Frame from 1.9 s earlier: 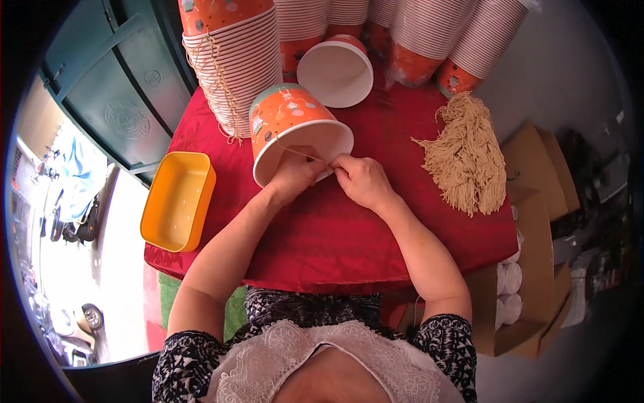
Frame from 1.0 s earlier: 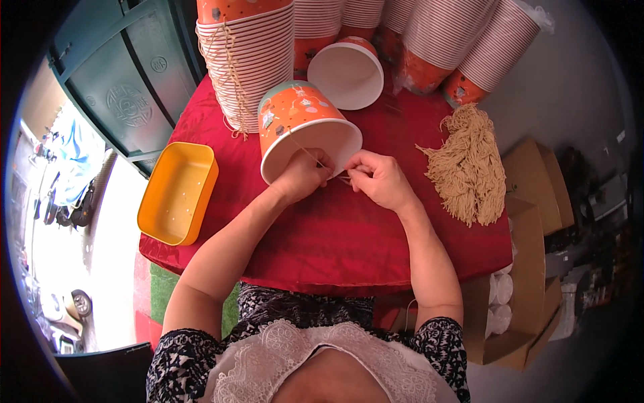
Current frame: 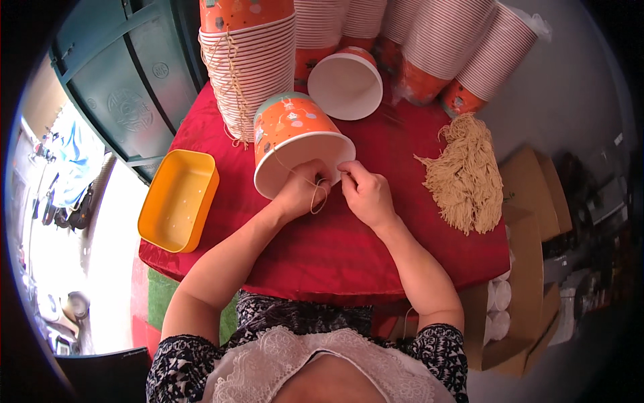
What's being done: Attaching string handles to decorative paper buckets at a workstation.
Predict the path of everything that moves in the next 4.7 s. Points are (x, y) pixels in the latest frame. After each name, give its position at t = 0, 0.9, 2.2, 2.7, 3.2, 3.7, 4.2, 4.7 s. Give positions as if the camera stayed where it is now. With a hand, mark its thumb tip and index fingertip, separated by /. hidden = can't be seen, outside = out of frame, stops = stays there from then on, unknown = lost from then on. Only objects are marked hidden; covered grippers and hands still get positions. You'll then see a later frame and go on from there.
tan string handle: (316, 186) (314, 188) (310, 177) (312, 179) (312, 182) (307, 185) (302, 198) (302, 201)
left hand: (325, 185)/(327, 181) (324, 186)/(326, 182) (327, 181)/(325, 179) (323, 176)/(326, 169) (319, 173)/(317, 168) (324, 178)/(320, 170) (325, 181)/(320, 176) (318, 181)/(317, 181)
right hand: (347, 173)/(346, 167) (338, 179)/(337, 174) (341, 171)/(340, 167) (339, 170)/(335, 163) (338, 169)/(331, 159) (338, 171)/(327, 164) (336, 175)/(334, 171) (337, 187)/(338, 185)

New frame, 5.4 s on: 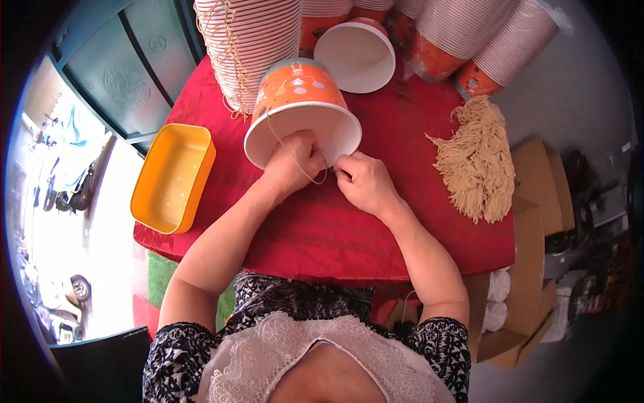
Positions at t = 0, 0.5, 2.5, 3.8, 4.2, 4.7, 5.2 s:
tan string handle: (305, 173) (304, 170) (299, 142) (319, 165) (316, 161) stops
left hand: (316, 154)/(314, 152) (329, 153)/(327, 160) (333, 153)/(329, 160) (335, 160)/(333, 161) (334, 160)/(332, 161) (334, 154)/(330, 158) (328, 151)/(328, 157)
right hand: (341, 170)/(341, 168) (343, 173)/(343, 171) (345, 171)/(347, 166) (353, 151)/(363, 156) (344, 161)/(345, 155) (339, 167)/(341, 162) (336, 160)/(338, 159)

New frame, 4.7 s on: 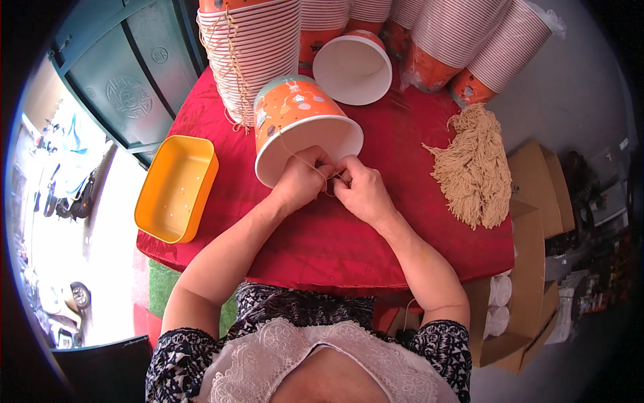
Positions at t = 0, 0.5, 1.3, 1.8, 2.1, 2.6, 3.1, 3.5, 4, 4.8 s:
tan string handle: (315, 170) (316, 170) (313, 175) (314, 173) (313, 174) (315, 181) (314, 178) (309, 175) (303, 182) (321, 197)
left hand: (333, 165)/(330, 169) (328, 162)/(328, 167) (322, 176)/(321, 172) (323, 175)/(322, 172) (321, 176)/(321, 172) (322, 176)/(319, 172) (322, 174)/(319, 171) (317, 172)/(312, 171) (300, 162)/(297, 162) (324, 197)/(312, 197)
right hand: (338, 177)/(340, 173) (335, 171)/(338, 169) (335, 170)/(339, 168) (336, 175)/(337, 174) (336, 175)/(336, 174) (336, 173)/(334, 172) (334, 172)/(333, 172) (339, 180)/(337, 178) (336, 194)/(334, 193) (352, 155)/(354, 157)

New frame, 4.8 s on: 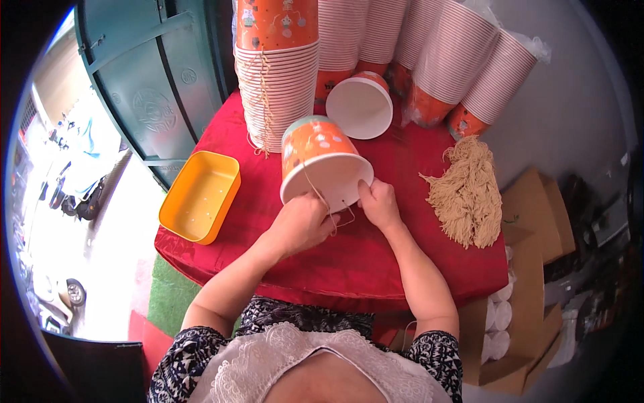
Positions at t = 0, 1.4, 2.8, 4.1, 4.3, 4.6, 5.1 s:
orange paper bucket: (323, 163) (380, 184) (337, 172) (353, 175) (346, 169) (189, 57) outside
tan string handle: (330, 216) (418, 229) (351, 253) (345, 246) (349, 248) (282, 141) (216, 28)
left hand: (333, 216)/(322, 216) (335, 186)/(361, 186) (285, 200)/(308, 181) (311, 189)/(308, 162) (317, 198)/(278, 148) (192, 95)/(136, 77) outside
right hand: (357, 182)/(359, 185) (347, 235)/(349, 232) (394, 192)/(403, 183) (422, 215)/(419, 204) (437, 228)/(432, 217) (444, 237)/(436, 230) (429, 238)/(420, 235)

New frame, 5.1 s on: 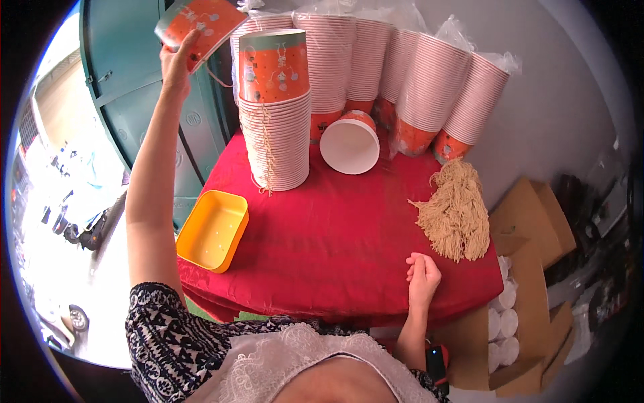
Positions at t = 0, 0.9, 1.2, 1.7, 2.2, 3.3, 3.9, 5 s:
orange paper bucket: (199, 28) (276, 40) (273, 50) (274, 58) stops
tan string handle: (217, 78) (261, 80) (260, 91) (263, 99) (263, 103) hidden hidden hidden
red tablecloth: (337, 232) (337, 232) (337, 232) (337, 232) (337, 232) (337, 232) (337, 232) (356, 236)
left hand: (196, 34)/(187, 34) (276, 50)/(246, 27) (277, 60)/(244, 36) (279, 68)/(246, 44) (277, 73)/(242, 47) (299, 210)/(314, 201) (353, 354)/(361, 345) (385, 298)/(385, 294)
right hand: (420, 257)/(411, 255) (417, 258)/(410, 258) (416, 258)/(409, 257) (415, 259)/(409, 258) (414, 259)/(408, 259) (433, 311)/(424, 313) (392, 296)/(381, 288) (448, 302)/(439, 301)

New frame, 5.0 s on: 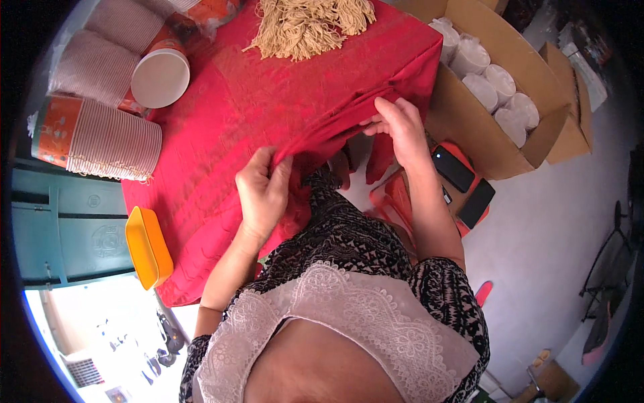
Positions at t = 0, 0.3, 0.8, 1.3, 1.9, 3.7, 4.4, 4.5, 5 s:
red tablecloth: (250, 123) (248, 119) (245, 123) (252, 123) (263, 132) stops
left hand: (287, 159)/(284, 155) (278, 148)/(282, 145) (271, 147)/(277, 144) (275, 153)/(280, 149) (330, 220)/(326, 188) (142, 81)/(137, 80) (144, 82)/(143, 77) (144, 83)/(142, 79) (146, 90)/(145, 79)
right hand: (379, 99)/(369, 106) (388, 96)/(382, 103) (384, 100)/(377, 107) (383, 102)/(376, 112) (389, 100)/(399, 116) (220, 82)/(236, 82) stops

